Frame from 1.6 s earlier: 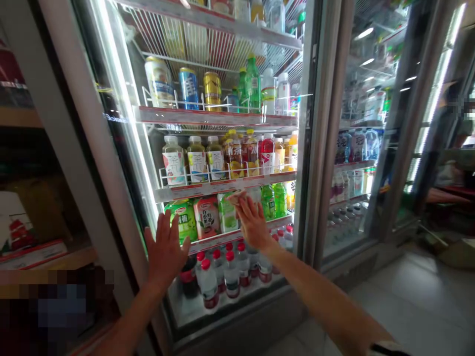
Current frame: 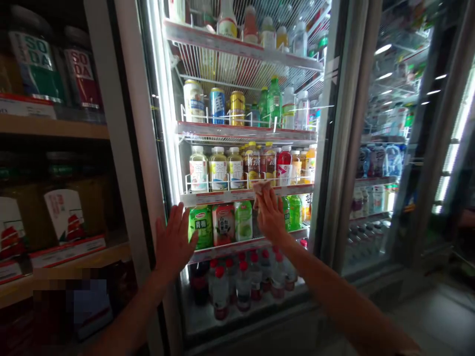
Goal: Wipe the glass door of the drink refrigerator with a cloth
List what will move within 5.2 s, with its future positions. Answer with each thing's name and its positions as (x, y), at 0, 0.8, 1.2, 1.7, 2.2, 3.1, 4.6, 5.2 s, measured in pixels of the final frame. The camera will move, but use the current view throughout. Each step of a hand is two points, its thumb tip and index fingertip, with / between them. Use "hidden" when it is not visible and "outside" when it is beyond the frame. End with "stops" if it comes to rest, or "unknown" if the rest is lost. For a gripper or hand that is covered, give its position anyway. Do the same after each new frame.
small pinkish cloth: (260, 189) (262, 184) (236, 185) (190, 196) (247, 172) (294, 192) (221, 222) (217, 206)
left hand: (194, 228)/(188, 207) (195, 224)/(187, 202) (190, 224)/(184, 203) (181, 224)/(174, 201) (190, 220)/(181, 197) (214, 233)/(215, 211) (191, 271)/(193, 250) (224, 225)/(226, 209)
right hand: (267, 207)/(264, 190) (267, 202)/(264, 187) (244, 207)/(238, 190) (211, 209)/(197, 191) (240, 203)/(235, 184) (286, 212)/(285, 197) (225, 255)/(215, 237) (260, 258)/(249, 243)

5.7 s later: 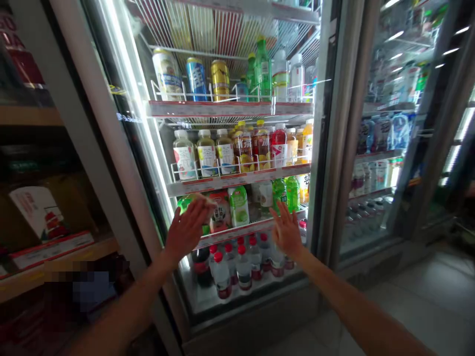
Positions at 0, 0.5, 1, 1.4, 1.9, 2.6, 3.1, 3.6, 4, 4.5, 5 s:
small pinkish cloth: (206, 203) (231, 199) (263, 221) (288, 211) (308, 214) (280, 213) (253, 214) (208, 187) (183, 185) (205, 181) (253, 189)
left hand: (200, 231)/(210, 216) (224, 224)/(236, 210) (252, 226)/(271, 217) (276, 218)/(295, 208) (299, 223)/(318, 214) (267, 224)/(284, 212) (237, 225)/(254, 214) (200, 217)/(212, 202) (182, 215)/(189, 198) (210, 197)/(211, 179) (244, 199)/(258, 185)
right hand: (275, 227)/(268, 211) (284, 226)/(278, 209) (302, 223)/(297, 206) (314, 220)/(310, 202) (335, 223)/(332, 202) (318, 224)/(312, 205) (292, 225)/(284, 208) (266, 219)/(257, 201) (265, 213)/(257, 194) (273, 215)/(265, 197) (296, 213)/(288, 193)

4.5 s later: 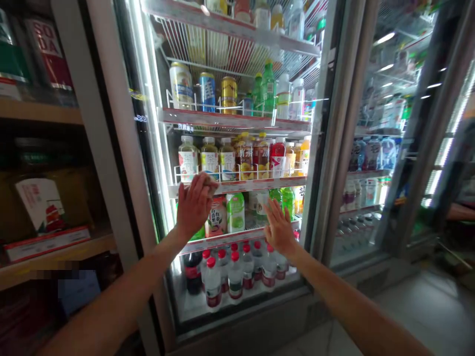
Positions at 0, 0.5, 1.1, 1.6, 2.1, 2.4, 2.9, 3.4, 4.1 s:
small pinkish cloth: (209, 185) (253, 197) (296, 170) (289, 173) (257, 177) (219, 159) (204, 136) (240, 133) (293, 138)
left hand: (212, 201)/(215, 184) (243, 205)/(258, 193) (288, 194)/(302, 183) (280, 191)/(296, 179) (242, 186)/(261, 176) (206, 169)/(221, 154) (200, 158)/(212, 140) (235, 158)/(247, 142) (285, 160)/(299, 148)
right hand: (270, 223)/(263, 205) (291, 223)/(285, 203) (319, 222)/(314, 203) (314, 219)/(309, 201) (282, 197)/(276, 177) (265, 187)/(260, 166) (268, 188)/(263, 167) (288, 191)/(284, 170) (310, 195)/(308, 173)

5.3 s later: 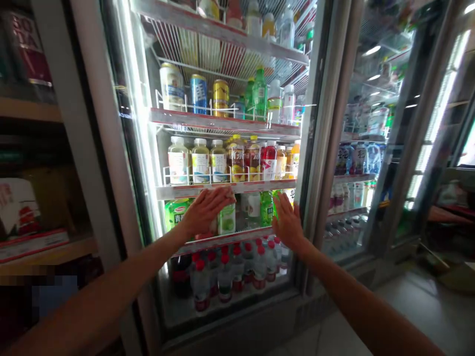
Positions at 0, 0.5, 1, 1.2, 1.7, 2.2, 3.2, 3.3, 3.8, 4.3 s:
small pinkish cloth: (229, 195) (199, 227) (200, 240) (199, 208) (233, 229) (252, 210) (287, 223) (288, 213) (265, 208) (275, 220)
left hand: (215, 218)/(233, 209) (183, 234)/(200, 225) (180, 249)/(198, 243) (184, 233)/(203, 223) (220, 235)/(236, 227) (240, 222)/(257, 215) (279, 228)/(292, 223) (278, 225)/(291, 220) (245, 229)/(251, 215) (186, 249)/(187, 228)
right hand: (276, 217)/(271, 198) (245, 223)/(237, 204) (244, 226)/(236, 208) (251, 225)/(245, 207) (268, 232)/(262, 215) (281, 234)/(276, 217) (302, 229)/(299, 209) (303, 228)/(300, 209) (268, 217)/(274, 201) (272, 227)/(275, 212)

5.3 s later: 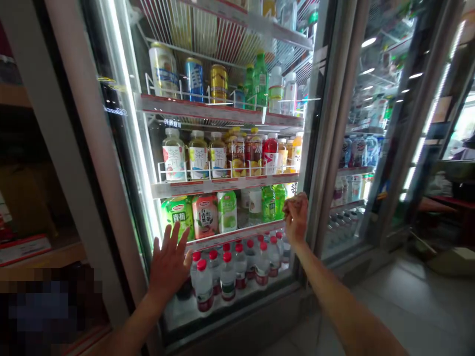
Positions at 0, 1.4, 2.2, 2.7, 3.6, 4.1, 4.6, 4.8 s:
small pinkish cloth: hidden (264, 180) (164, 229) (162, 252) (234, 211) (244, 229) (244, 226) (284, 211)
left hand: (189, 248)/(189, 230) (176, 228)/(164, 205) (149, 247)/(138, 221) (139, 261)/(129, 235) (197, 267)/(197, 243) (201, 263)/(200, 241) (212, 262)/(212, 239) (212, 261)/(211, 239)

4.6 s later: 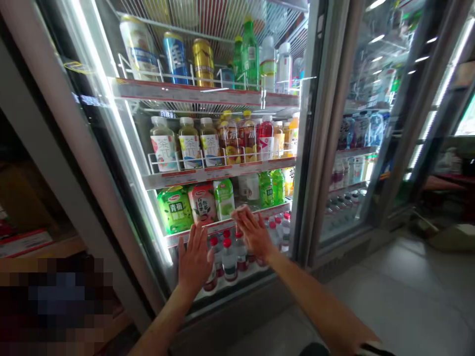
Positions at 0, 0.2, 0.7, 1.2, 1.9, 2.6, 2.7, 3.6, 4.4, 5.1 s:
small pinkish cloth: (240, 214) (280, 197) (295, 197) (278, 184) (291, 175) (238, 185) (264, 172) (252, 157) (164, 161) (187, 137)
left hand: (209, 248)/(207, 227) (210, 247)/(207, 226) (208, 241)/(203, 222) (207, 236)/(201, 216) (196, 228)/(186, 209) (190, 224)/(179, 203) (189, 225)/(179, 203) (166, 221)/(163, 200) (124, 228)/(118, 201) (136, 195)/(128, 167)
right hand: (249, 231)/(239, 217) (271, 213)/(270, 197) (281, 211)/(285, 196) (273, 203)/(273, 186) (276, 193)/(278, 175) (247, 202)/(239, 185) (254, 194)/(251, 175) (241, 182)/(240, 161) (171, 198)/(150, 176) (194, 170)/(177, 144)

